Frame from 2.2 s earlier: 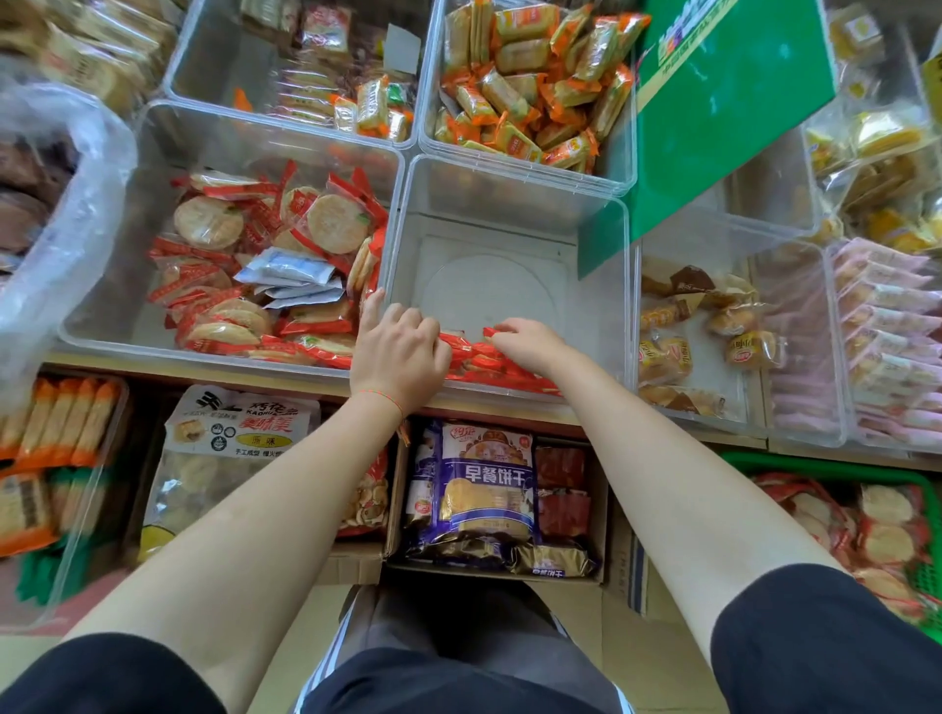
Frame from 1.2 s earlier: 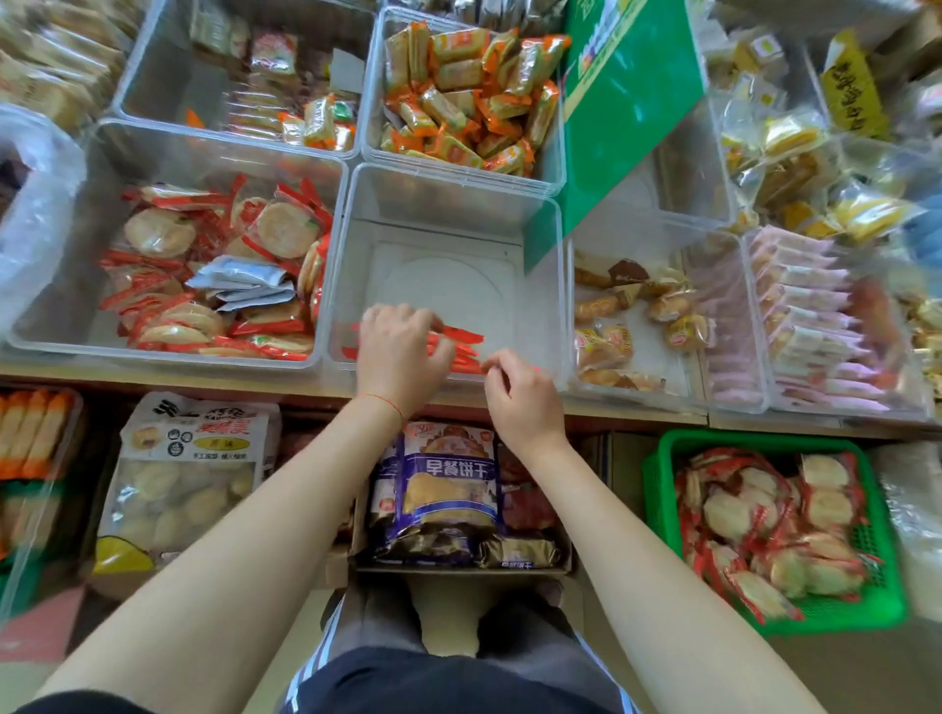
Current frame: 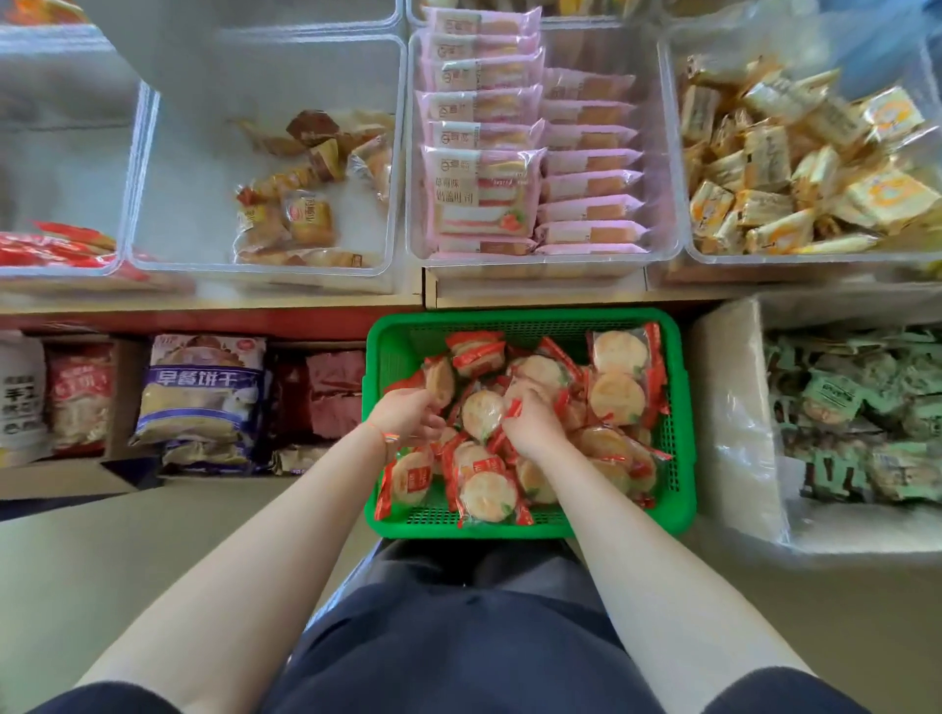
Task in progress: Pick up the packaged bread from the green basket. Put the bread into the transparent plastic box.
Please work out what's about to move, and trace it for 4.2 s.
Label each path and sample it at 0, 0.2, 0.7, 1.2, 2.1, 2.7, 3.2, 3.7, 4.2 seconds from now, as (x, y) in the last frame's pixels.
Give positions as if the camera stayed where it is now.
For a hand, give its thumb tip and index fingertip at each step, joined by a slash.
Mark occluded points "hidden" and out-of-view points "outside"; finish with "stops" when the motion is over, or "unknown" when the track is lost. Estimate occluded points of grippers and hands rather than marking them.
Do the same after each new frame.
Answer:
round bread in red-edged clear wrapper: (437, 383) (437, 383) (450, 396) (429, 401) outside outside outside outside outside
round bread in red-edged clear wrapper: (525, 396) (524, 398) (518, 405) (494, 389) (22, 332) (29, 198) (78, 247) (95, 245) (95, 245)
left hand: (432, 406)/(441, 410) (439, 414)/(447, 420) (454, 409)/(448, 400) (422, 382)/(420, 396) outside outside outside outside outside
right hand: (511, 416)/(514, 393) (490, 415)/(498, 431) (508, 373)/(512, 368) (487, 396)/(503, 387) outside/(36, 332) (15, 188)/(36, 176) (72, 243)/(98, 250) outside outside

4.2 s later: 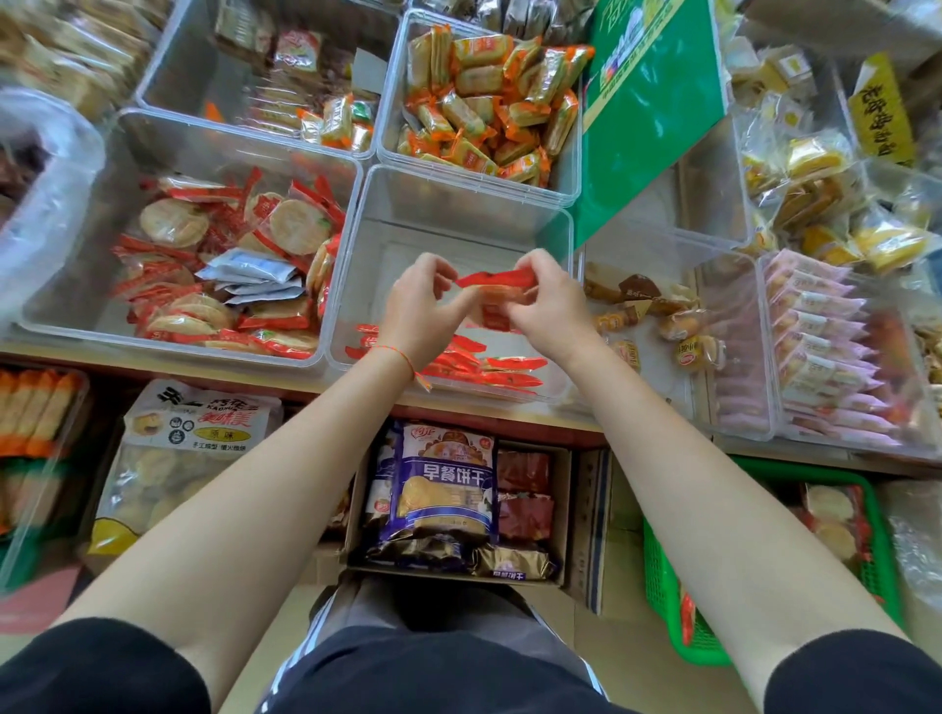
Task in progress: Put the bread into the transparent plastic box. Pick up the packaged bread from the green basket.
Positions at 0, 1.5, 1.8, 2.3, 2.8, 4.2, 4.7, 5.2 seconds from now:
round bread in red-edged clear wrapper: (495, 296) (453, 340) stops
round bread in red-edged clear wrapper: hidden hidden hidden hidden (743, 522) (766, 541) (650, 533) (568, 491)
round bread in red-edged clear wrapper: hidden hidden hidden hidden (762, 516) (732, 537) (689, 501) (596, 498)
left hand: (474, 292)/(453, 282) (426, 338)/(413, 331) (551, 353)/(550, 354) (759, 495)/(763, 501) (735, 533)/(717, 512) (734, 515)/(718, 521) (629, 502)/(611, 503) (552, 456)/(553, 447)
right hand: (504, 297)/(513, 279) (506, 346)/(499, 344) (580, 411)/(574, 412) (761, 529)/(747, 527) (788, 542)/(775, 509) (777, 537)/(747, 522) (717, 511)/(719, 510) (639, 465)/(637, 465)

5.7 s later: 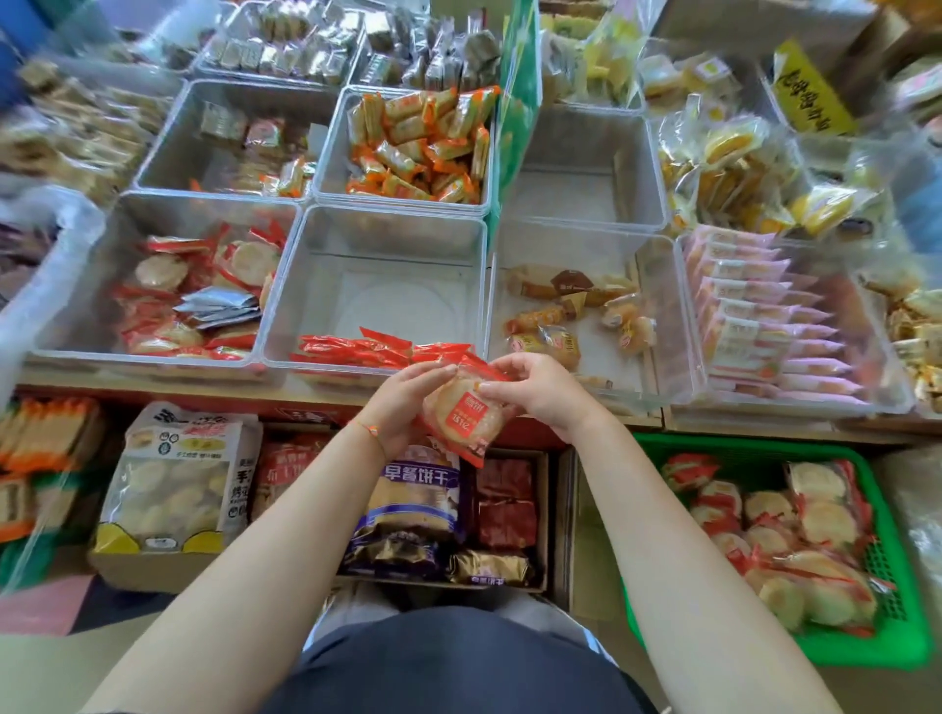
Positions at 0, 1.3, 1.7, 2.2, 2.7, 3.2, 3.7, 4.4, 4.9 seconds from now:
round bread in red-edged clear wrapper: (442, 408) (295, 265) (316, 284) (304, 309) (303, 297) (320, 304) hidden hidden hidden
round bread in red-edged clear wrapper: (468, 411) (324, 326) (324, 326) (324, 326) (324, 326) (324, 326) hidden hidden hidden
round bread in red-edged clear wrapper: hidden hidden hidden hidden hidden hidden hidden (668, 501) (694, 492)
left hand: (462, 371)/(459, 370) (301, 274)/(307, 267) (312, 279)/(323, 254) (300, 270)/(320, 260) (308, 270)/(320, 261) (415, 311)/(416, 312) (693, 469)/(688, 467) (670, 503)/(677, 508) (698, 485)/(683, 485)
right hand: (478, 389)/(482, 371) (356, 282)/(366, 254) (353, 293)/(349, 289) (323, 313)/(331, 325) (323, 288)/(330, 306) (433, 331)/(429, 338) (734, 496)/(729, 490) (727, 482)/(718, 478) (729, 467)/(720, 456)

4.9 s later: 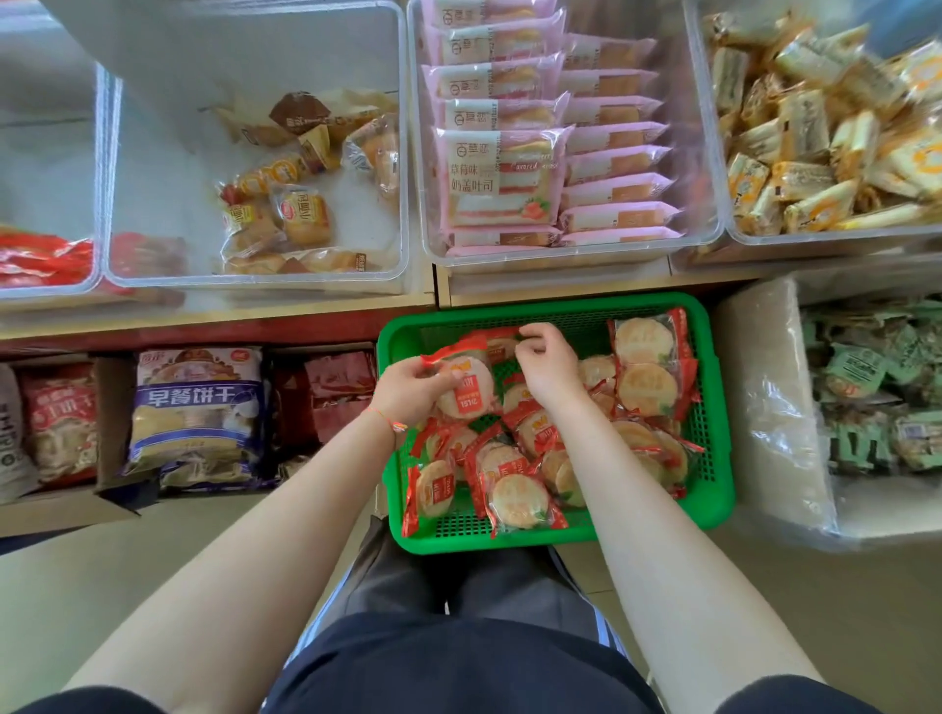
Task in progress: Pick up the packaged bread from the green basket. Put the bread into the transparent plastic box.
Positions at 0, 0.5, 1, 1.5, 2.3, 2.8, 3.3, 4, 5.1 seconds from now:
round bread in red-edged clear wrapper: (462, 383) (441, 386) (404, 382) (272, 409) outside outside outside stops
round bread in red-edged clear wrapper: (497, 346) (488, 348) (469, 357) (282, 389) outside (35, 226) (32, 214) (8, 215) (8, 215)
round bread in red-edged clear wrapper: (648, 389) (648, 389) (648, 389) (648, 389) (648, 389) (648, 389) (648, 389) (648, 389) (627, 382)
left hand: (462, 374)/(453, 375) (419, 366)/(429, 374) (382, 352)/(393, 361) (257, 356)/(286, 367) outside outside outside/(38, 204) outside/(14, 241) (559, 392)/(559, 403)
right hand: (520, 343)/(515, 330) (510, 348)/(502, 336) (490, 334)/(487, 340) (288, 352)/(301, 353) outside (39, 215)/(41, 216) (41, 214)/(42, 201) (76, 271)/(79, 271) (604, 399)/(659, 349)

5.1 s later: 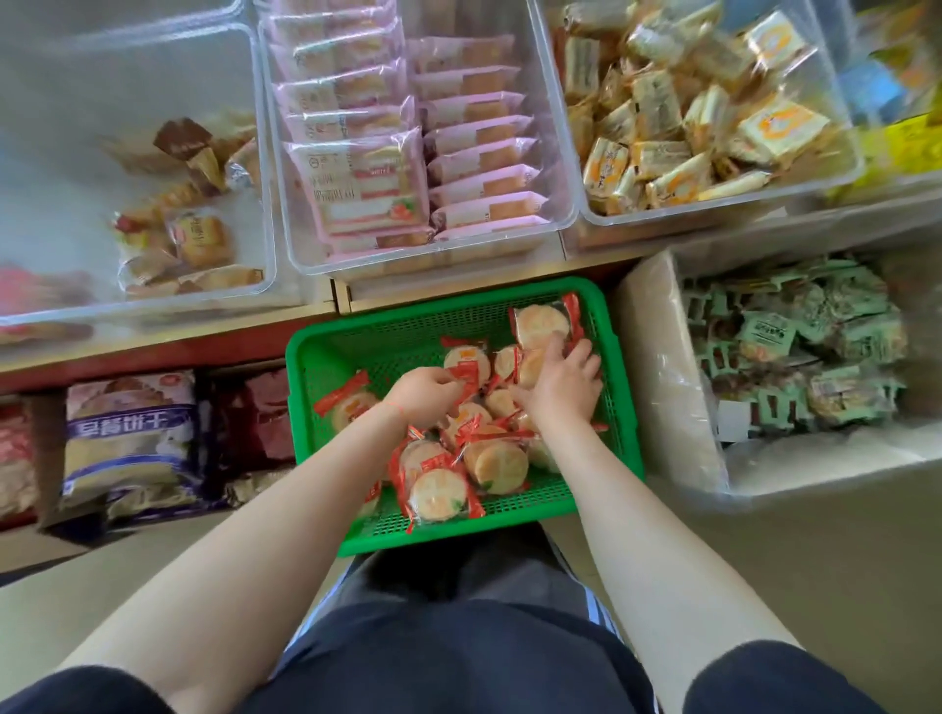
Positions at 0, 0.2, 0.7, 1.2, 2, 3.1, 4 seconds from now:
round bread in red-edged clear wrapper: (467, 367) (467, 367) (476, 376) (476, 364) (392, 362) outside outside
round bread in red-edged clear wrapper: (536, 368) (530, 365) (514, 342) (511, 343) (429, 365) outside outside
left hand: (457, 385)/(463, 395) (462, 388)/(464, 395) (458, 385)/(456, 369) (486, 378)/(461, 338) (392, 362)/(390, 355) outside outside
right hand: (514, 387)/(562, 333) (524, 384)/(558, 335) (506, 381)/(508, 381) (517, 343)/(527, 338) (444, 339)/(443, 357) outside outside

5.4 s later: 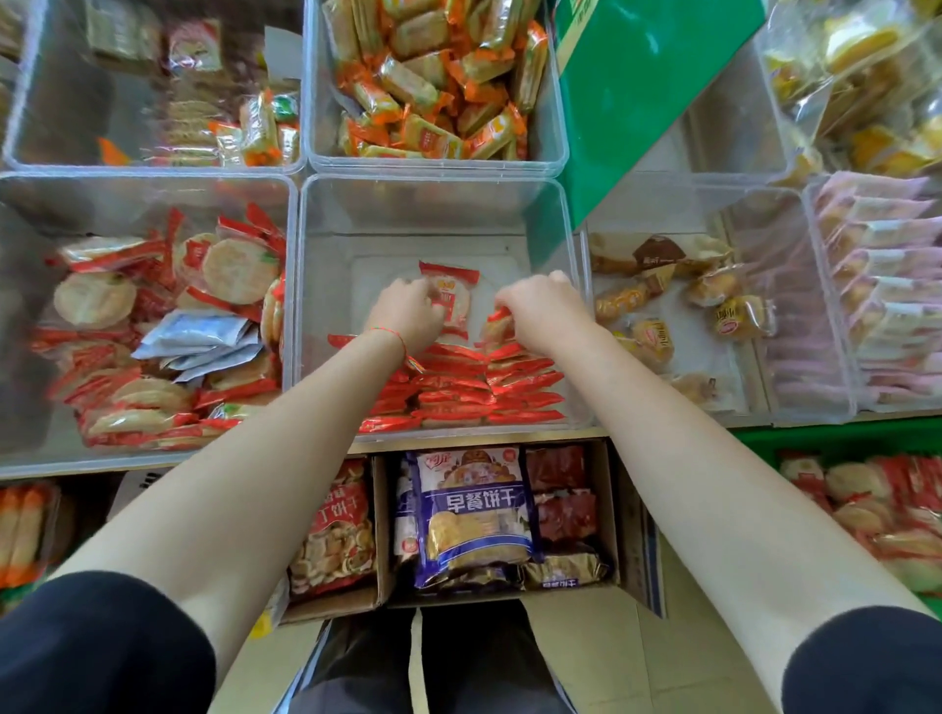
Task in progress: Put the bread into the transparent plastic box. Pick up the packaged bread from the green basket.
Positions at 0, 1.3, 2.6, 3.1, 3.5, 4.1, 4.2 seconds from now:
round bread in red-edged clear wrapper: (446, 300) (391, 355) (374, 377) hidden hidden hidden hidden
round bread in red-edged clear wrapper: (500, 324) (440, 339) hidden hidden hidden hidden hidden
round bread in red-edged clear wrapper: (845, 613) (845, 613) (845, 613) (826, 602) (811, 593) (868, 561) (885, 566)
left hand: (433, 304)/(436, 298) (388, 323)/(390, 321) (553, 382)/(549, 383) (824, 543)/(812, 549) (800, 556)/(791, 565) (852, 554)/(847, 552) (891, 546)/(877, 548)
right hand: (525, 305)/(504, 303) (447, 341)/(434, 337) (596, 441)/(588, 443) (801, 550)/(799, 528) (811, 624)/(791, 559) (861, 516)/(817, 528) (857, 514)/(826, 527)

